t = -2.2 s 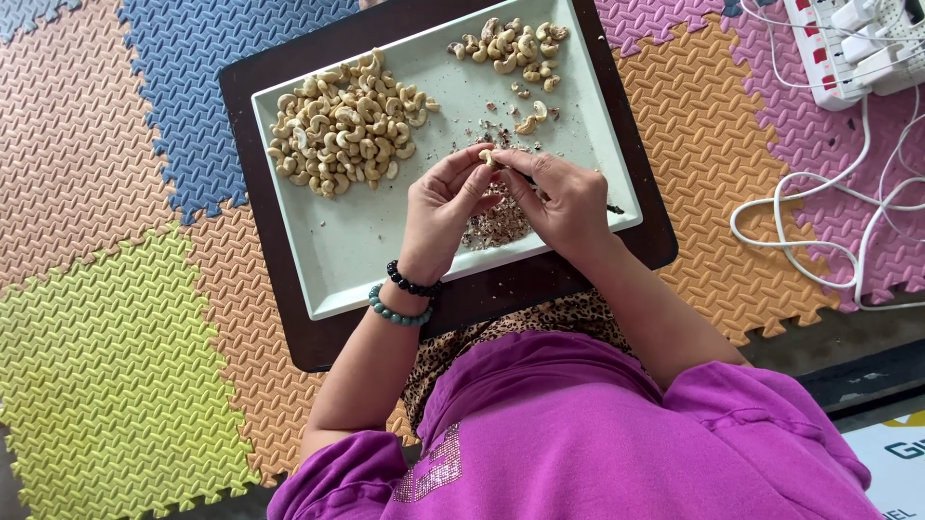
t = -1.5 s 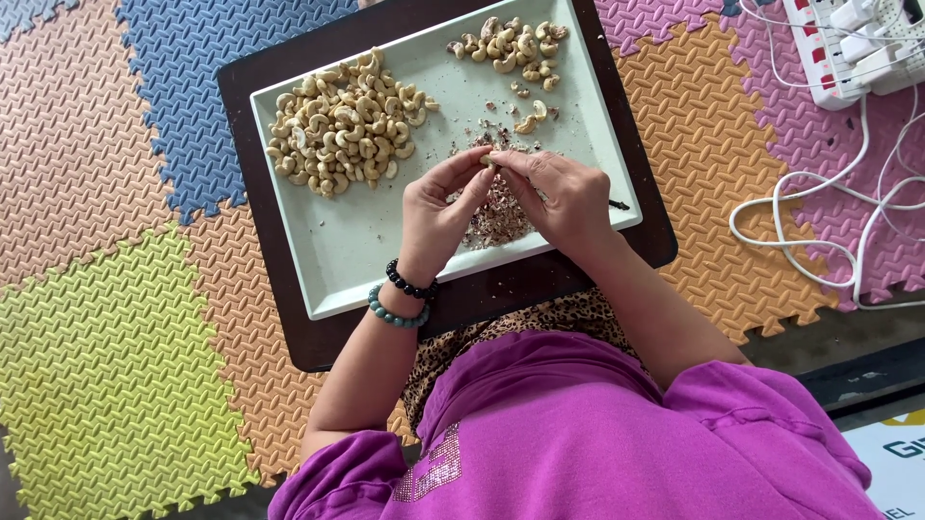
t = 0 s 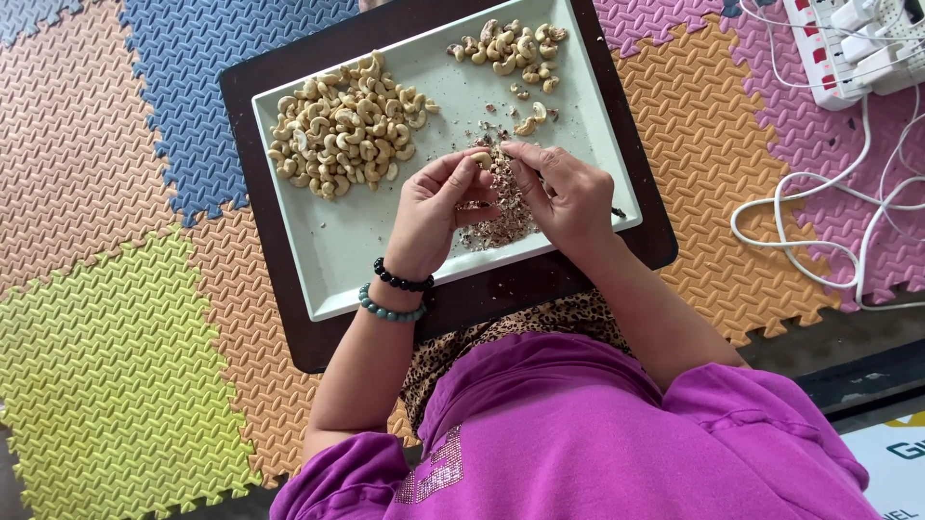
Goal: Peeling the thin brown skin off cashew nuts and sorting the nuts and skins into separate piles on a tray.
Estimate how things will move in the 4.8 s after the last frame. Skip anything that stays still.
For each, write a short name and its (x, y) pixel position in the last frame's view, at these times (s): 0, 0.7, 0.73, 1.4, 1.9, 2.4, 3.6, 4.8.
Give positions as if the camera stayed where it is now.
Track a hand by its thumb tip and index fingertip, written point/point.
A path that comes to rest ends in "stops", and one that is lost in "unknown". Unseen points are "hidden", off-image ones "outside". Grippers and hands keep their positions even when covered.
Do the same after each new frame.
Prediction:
small black-handled peeling knife: (617, 212) (600, 200) (599, 199) (627, 208) (615, 201) (605, 213) stops
cashew nut: (539, 111) (539, 111) (539, 111) (481, 132) (497, 163) (489, 164) stops
left hand: (466, 161)/(481, 151) (469, 93)/(473, 88) (485, 98)/(491, 94) (467, 128)/(476, 116) (486, 173)/(486, 161) (482, 174)/(482, 154) (487, 176)/(480, 158) (468, 168)/(482, 157)
right hand: (514, 163)/(506, 148) (482, 216)/(473, 206) (482, 218)/(474, 208) (520, 159)/(527, 122) (507, 177)/(502, 139) (498, 181)/(491, 152) stops

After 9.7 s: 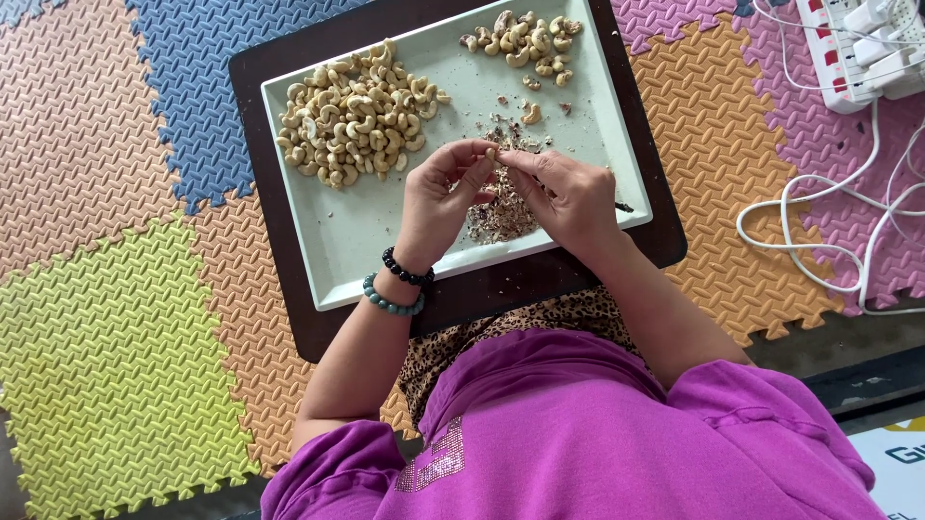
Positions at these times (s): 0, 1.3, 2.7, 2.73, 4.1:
small black-handled peeling knife: (623, 207) (624, 202) (583, 172) (582, 173) (627, 204)
cashew nut: (532, 113) (532, 113) (532, 113) (532, 113) (498, 148)
left hand: (488, 159)/(491, 148) (486, 158)/(495, 150) (411, 118)/(405, 93) (425, 114)/(422, 96) (493, 159)/(491, 143)
right hand: (512, 167)/(502, 158) (509, 174)/(499, 164) (553, 144)/(550, 123) (554, 144)/(552, 123) (518, 160)/(507, 146)

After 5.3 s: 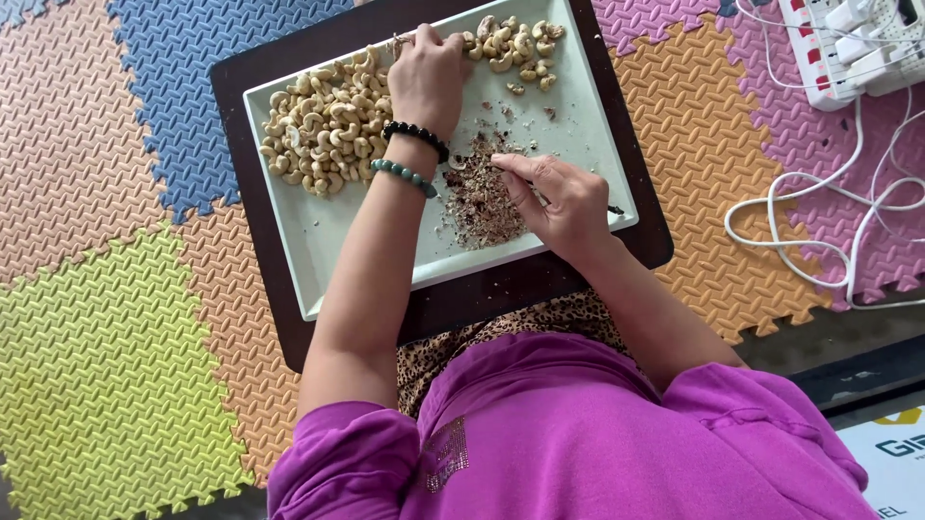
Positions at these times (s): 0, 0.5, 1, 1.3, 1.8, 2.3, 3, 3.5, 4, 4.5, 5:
cashew nut: (461, 48) (476, 134) (495, 159) (497, 165) (490, 167) stops
left hand: (462, 54)/(451, 48) (465, 128)/(481, 108) (486, 172)/(489, 142) (484, 174)/(491, 154) (492, 182)/(484, 159) (493, 180)/(484, 152) (486, 179)/(482, 150) (489, 180)/(482, 152) stops
right hand: (507, 178)/(498, 156) (519, 158)/(511, 138) (498, 170)/(494, 142) (496, 172)/(495, 149) (503, 176)/(493, 158) (499, 172)/(490, 152) (500, 176)/(490, 153) (497, 175)/(492, 160) (497, 176)/(487, 158) (503, 175)/(492, 159) (500, 178)/(488, 167)

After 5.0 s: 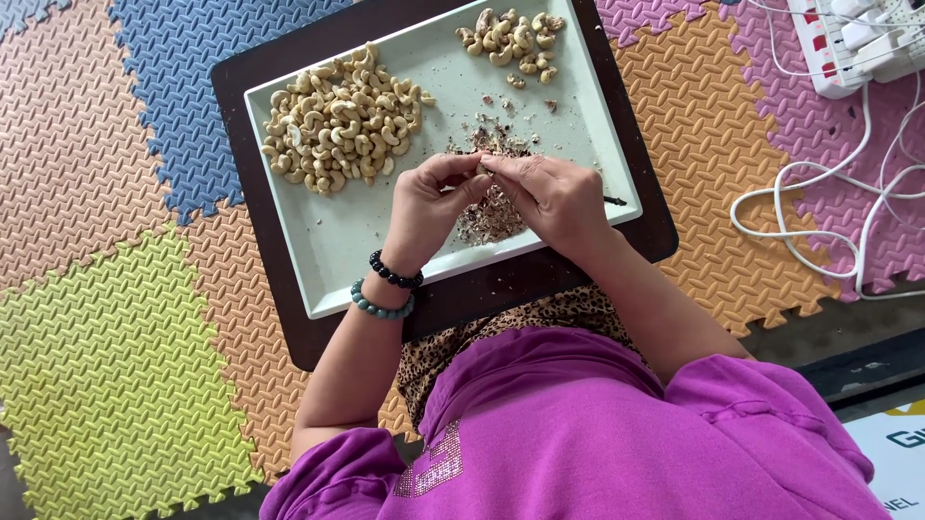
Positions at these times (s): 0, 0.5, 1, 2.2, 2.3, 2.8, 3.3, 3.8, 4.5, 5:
left hand: (487, 180)/(480, 156) (494, 180)/(484, 155) (489, 180)/(481, 159) (486, 165)/(482, 133) (483, 165)/(488, 138) (487, 174)/(485, 151) stops
right hand: (499, 176)/(488, 165) (502, 168)/(492, 158) (499, 172)/(489, 158) (503, 164)/(498, 147) (504, 162)/(497, 148) (502, 170)/(495, 151) (502, 169)/(495, 155) (502, 168)/(495, 152) stops

